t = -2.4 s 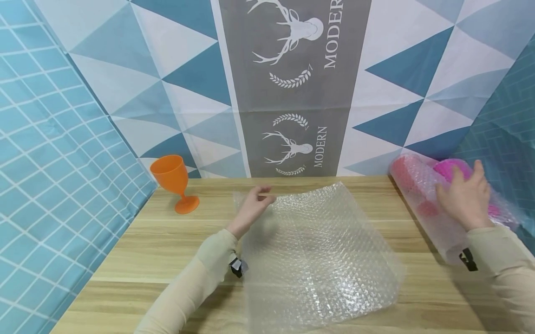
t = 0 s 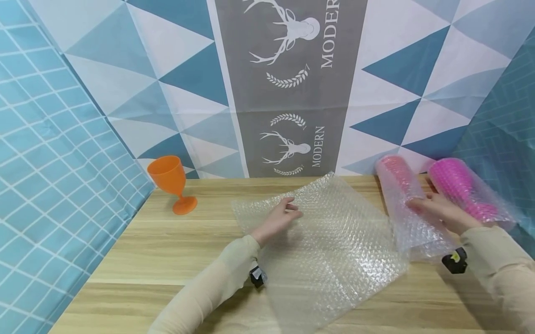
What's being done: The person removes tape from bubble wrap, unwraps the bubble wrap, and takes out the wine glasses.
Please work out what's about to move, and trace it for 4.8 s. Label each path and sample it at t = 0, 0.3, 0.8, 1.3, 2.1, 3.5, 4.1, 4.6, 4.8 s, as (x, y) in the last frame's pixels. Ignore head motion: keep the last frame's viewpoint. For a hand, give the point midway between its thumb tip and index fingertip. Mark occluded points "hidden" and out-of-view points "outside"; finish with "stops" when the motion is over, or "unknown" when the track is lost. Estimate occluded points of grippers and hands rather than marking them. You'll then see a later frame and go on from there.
red plastic wine glass: hidden (402, 186) (400, 187) (401, 181) (400, 163) (353, 183) (343, 186) (322, 192) (315, 195)
clear bubble wrap sheet: (319, 246) (321, 246) (320, 243) (317, 243) (306, 248) (304, 248) (290, 248) (284, 250) (284, 250)
clear bubble wrap sheet: hidden (410, 210) (405, 211) (405, 207) (407, 194) (369, 219) (355, 223) (332, 230) (324, 236)
left hand: (295, 206) (299, 205) (303, 209) (304, 234) (277, 231) (277, 237) (284, 205) (295, 183) (296, 181)

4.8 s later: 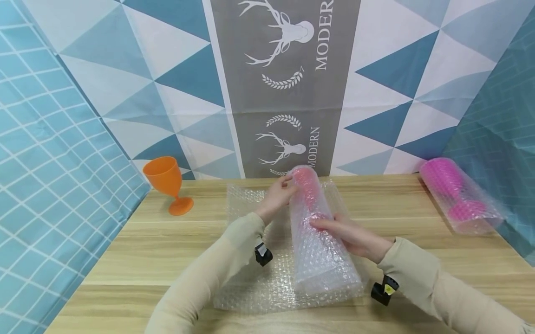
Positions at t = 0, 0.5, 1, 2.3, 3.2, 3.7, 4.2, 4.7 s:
red plastic wine glass: (310, 195) (307, 203) (307, 205) (303, 207) stops
clear bubble wrap sheet: (319, 235) (309, 240) (307, 242) (312, 245) (311, 245) (310, 244) (307, 245) (299, 247)
left hand: (292, 181) (298, 187) (298, 195) (285, 188) (281, 188) (277, 189) (272, 187) (269, 189)
right hand: (307, 222) (301, 232) (305, 232) (298, 199) (297, 199) (296, 200) (300, 200) (305, 199)

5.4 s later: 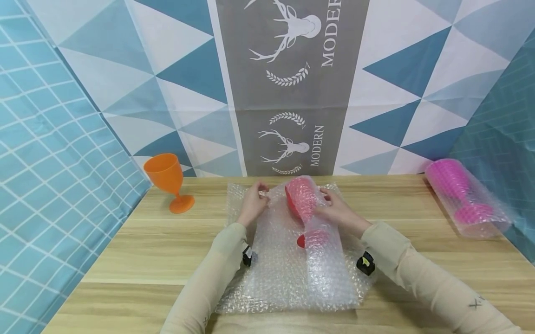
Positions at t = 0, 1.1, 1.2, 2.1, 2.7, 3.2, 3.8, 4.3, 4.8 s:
right hand: (314, 200) (306, 203) (305, 203) (302, 203) (310, 203) (317, 199) (321, 195) (328, 190) (333, 187)

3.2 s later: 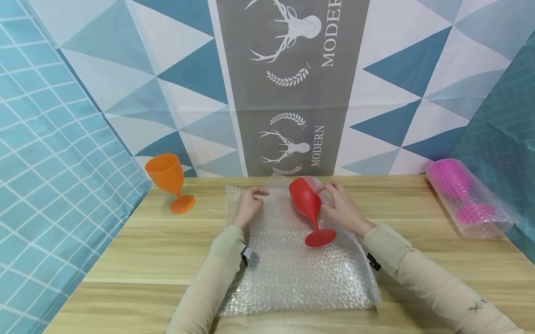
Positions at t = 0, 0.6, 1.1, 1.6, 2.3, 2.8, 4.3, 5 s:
right hand: (317, 199) (321, 195) (328, 190) (334, 187) (339, 186) (338, 187) (342, 198) (349, 203)

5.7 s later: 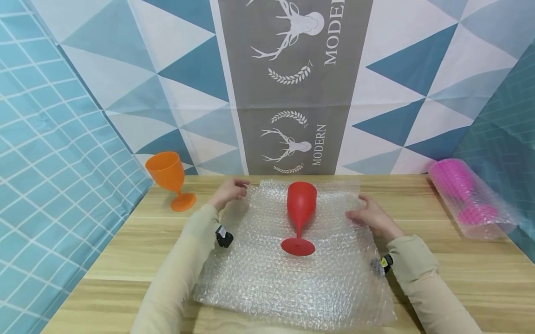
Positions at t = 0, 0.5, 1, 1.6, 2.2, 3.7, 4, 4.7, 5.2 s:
red plastic wine glass: (301, 212) (301, 212) (300, 211) (300, 211) (286, 196) (253, 181) (242, 178) (213, 174) (190, 173)
left hand: (243, 189) (265, 184) (289, 188) (297, 190) (279, 175) (239, 162) (225, 160) (194, 159) (171, 157)

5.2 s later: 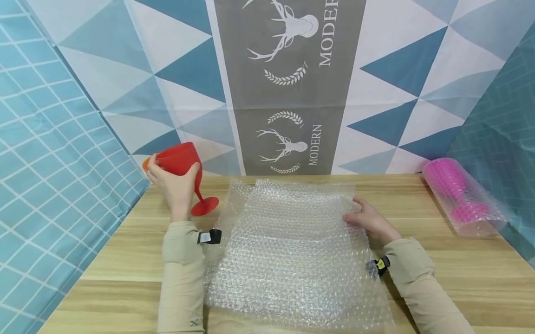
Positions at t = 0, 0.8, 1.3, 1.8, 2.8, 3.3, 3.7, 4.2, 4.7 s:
red plastic wine glass: (187, 173) (153, 181) (134, 186) stops
left hand: (168, 157) (130, 164) (111, 171) (109, 179) (116, 181) (115, 181) (112, 182) (103, 168) (126, 154)
right hand: (346, 209) (346, 209) (346, 209) (345, 208) (345, 209) (346, 208) (346, 206) (350, 202) (366, 194)

